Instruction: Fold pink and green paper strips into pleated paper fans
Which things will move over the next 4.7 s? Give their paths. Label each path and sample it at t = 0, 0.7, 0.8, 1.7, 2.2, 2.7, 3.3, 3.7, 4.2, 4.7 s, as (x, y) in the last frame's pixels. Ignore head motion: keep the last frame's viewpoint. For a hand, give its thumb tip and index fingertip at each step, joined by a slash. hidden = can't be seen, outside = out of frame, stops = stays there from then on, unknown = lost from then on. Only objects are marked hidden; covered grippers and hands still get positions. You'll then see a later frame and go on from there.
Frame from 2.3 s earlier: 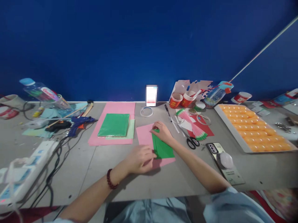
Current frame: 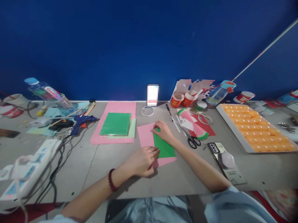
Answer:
left hand: (154, 168)/(161, 155) (153, 168)/(161, 155) (152, 170)/(161, 156) (149, 170)/(163, 164) (157, 144)/(157, 142) (154, 149)/(157, 144) (152, 171)/(161, 162) (153, 164)/(160, 161) (152, 162)/(161, 155) (151, 165)/(161, 155)

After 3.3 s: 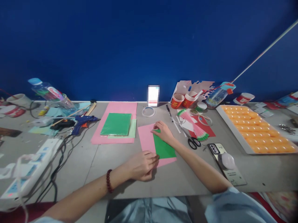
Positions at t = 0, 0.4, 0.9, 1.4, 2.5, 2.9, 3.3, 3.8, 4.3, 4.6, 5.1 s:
left hand: (152, 171)/(161, 162) (153, 164)/(160, 161) (152, 162)/(162, 155) (151, 165)/(161, 155) (150, 169)/(161, 155) (150, 170)/(161, 155) (151, 173)/(162, 157) (150, 180)/(162, 160) (154, 147)/(159, 139) (154, 154)/(159, 142) (150, 170)/(161, 156)

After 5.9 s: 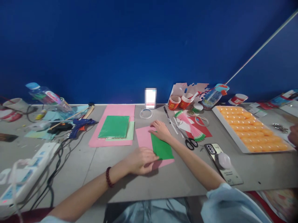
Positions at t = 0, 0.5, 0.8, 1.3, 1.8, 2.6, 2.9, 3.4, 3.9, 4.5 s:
green paper sheet: (162, 147) (162, 147) (162, 148) (162, 149) (161, 148) (161, 148) (161, 148) (161, 148) (151, 141) (148, 140)
right hand: (149, 131)/(151, 127) (153, 127)/(152, 128) (151, 133)/(150, 129) (151, 132)/(150, 129) (151, 133)/(150, 129) (151, 133)/(150, 129) (150, 133)/(149, 129) (155, 126)/(153, 127) (156, 127)/(154, 129) (153, 132)/(152, 134)

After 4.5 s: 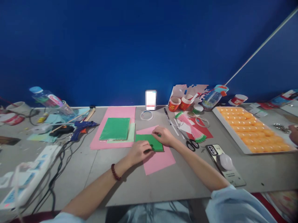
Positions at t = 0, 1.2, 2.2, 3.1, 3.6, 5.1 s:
green paper sheet: (149, 142) (148, 140) (146, 144) (149, 142) (149, 142) (146, 134)
left hand: (153, 151)/(151, 151) (153, 154)/(158, 151) (153, 173)/(155, 158) (156, 155)/(158, 142) (158, 170)/(159, 154) (148, 147)/(151, 143)
right hand: (154, 134)/(153, 136) (153, 135)/(150, 130) (155, 131)/(154, 124) (154, 132)/(155, 124) (153, 129)/(155, 123) (159, 135)/(154, 134)

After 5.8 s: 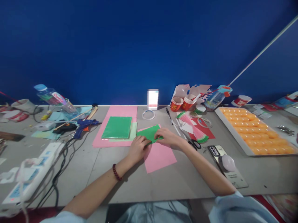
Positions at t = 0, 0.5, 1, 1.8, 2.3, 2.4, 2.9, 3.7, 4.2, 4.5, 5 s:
green paper sheet: (149, 134) (150, 136) (149, 137) (149, 137) (149, 138) (149, 138) (151, 137) (149, 137) (150, 136) (154, 134) (160, 129)
left hand: (148, 144)/(151, 143) (152, 146)/(152, 147) (151, 145)/(151, 147) (153, 146)/(153, 147) (153, 146)/(154, 147) (152, 146)/(153, 147) (151, 144)/(152, 145) (154, 147)/(153, 147) (151, 146)/(151, 147) (149, 145)/(149, 146) (147, 142)/(147, 142)
right hand: (158, 140)/(155, 140) (157, 145)/(156, 145) (160, 143)/(158, 144) (160, 144)/(158, 143) (162, 144)/(160, 145) (163, 143)/(161, 143) (168, 137)/(166, 136) (160, 144)/(158, 145) (162, 142)/(160, 143) (165, 138)/(164, 139) (170, 133)/(170, 134)

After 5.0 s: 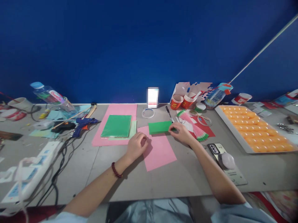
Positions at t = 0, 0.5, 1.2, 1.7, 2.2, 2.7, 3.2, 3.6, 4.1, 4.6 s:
green paper sheet: (160, 128) (150, 135) (150, 135) (150, 134) (150, 135) (150, 134) (151, 134) (154, 131) (156, 129) (155, 135)
left hand: (147, 140)/(147, 140) (154, 145)/(153, 145) (153, 144)/(152, 146) (152, 142)/(152, 144) (152, 144)/(152, 145) (150, 144)/(150, 144) (149, 143)/(150, 144) (149, 143)/(149, 144) (149, 141)/(148, 136) (149, 142)/(150, 141)
right hand: (170, 132)/(170, 133) (162, 142)/(159, 143) (164, 141)/(162, 142) (164, 138)/(162, 136) (160, 141)/(159, 142) (161, 140)/(160, 142) (162, 139)/(161, 140) (166, 135)/(165, 136) (169, 132)/(169, 133) (164, 131)/(165, 129)

